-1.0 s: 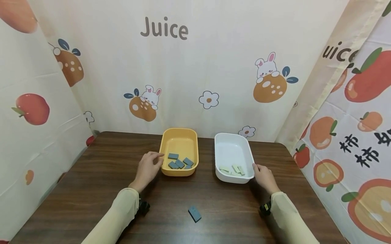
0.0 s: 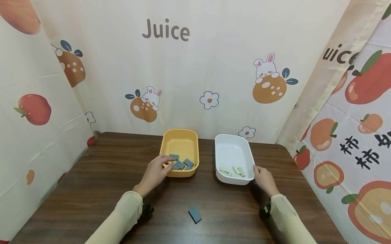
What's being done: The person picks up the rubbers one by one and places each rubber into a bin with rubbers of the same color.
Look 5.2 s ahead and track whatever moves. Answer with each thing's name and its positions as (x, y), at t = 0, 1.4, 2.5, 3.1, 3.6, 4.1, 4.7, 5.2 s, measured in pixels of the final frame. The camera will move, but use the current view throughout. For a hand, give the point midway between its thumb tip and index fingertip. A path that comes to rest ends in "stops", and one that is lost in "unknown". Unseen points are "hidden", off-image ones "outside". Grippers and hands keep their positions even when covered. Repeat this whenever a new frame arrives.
dark blue-gray rubber: (195, 215) (195, 215) (195, 215) (196, 215) (196, 215) (196, 208) (196, 204) (195, 201)
left hand: (174, 164) (193, 188) (199, 216) (197, 220) (198, 219) (200, 212) (199, 208) (198, 204)

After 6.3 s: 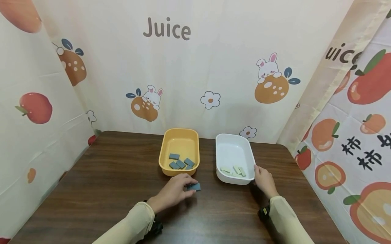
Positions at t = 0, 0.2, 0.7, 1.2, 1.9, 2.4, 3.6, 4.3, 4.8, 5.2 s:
dark blue-gray rubber: (194, 187) (193, 185) (189, 178) (185, 169) (179, 159) (180, 156) (185, 152) stops
left hand: (196, 190) (195, 187) (191, 180) (187, 171) (182, 160) (181, 157) (185, 153) (185, 154) (182, 152) (175, 151)

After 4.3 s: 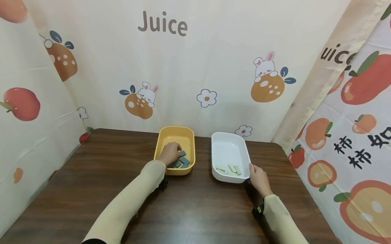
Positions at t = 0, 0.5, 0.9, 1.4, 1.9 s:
left hand: (181, 152) (178, 151) (170, 150) (159, 152) (157, 154)

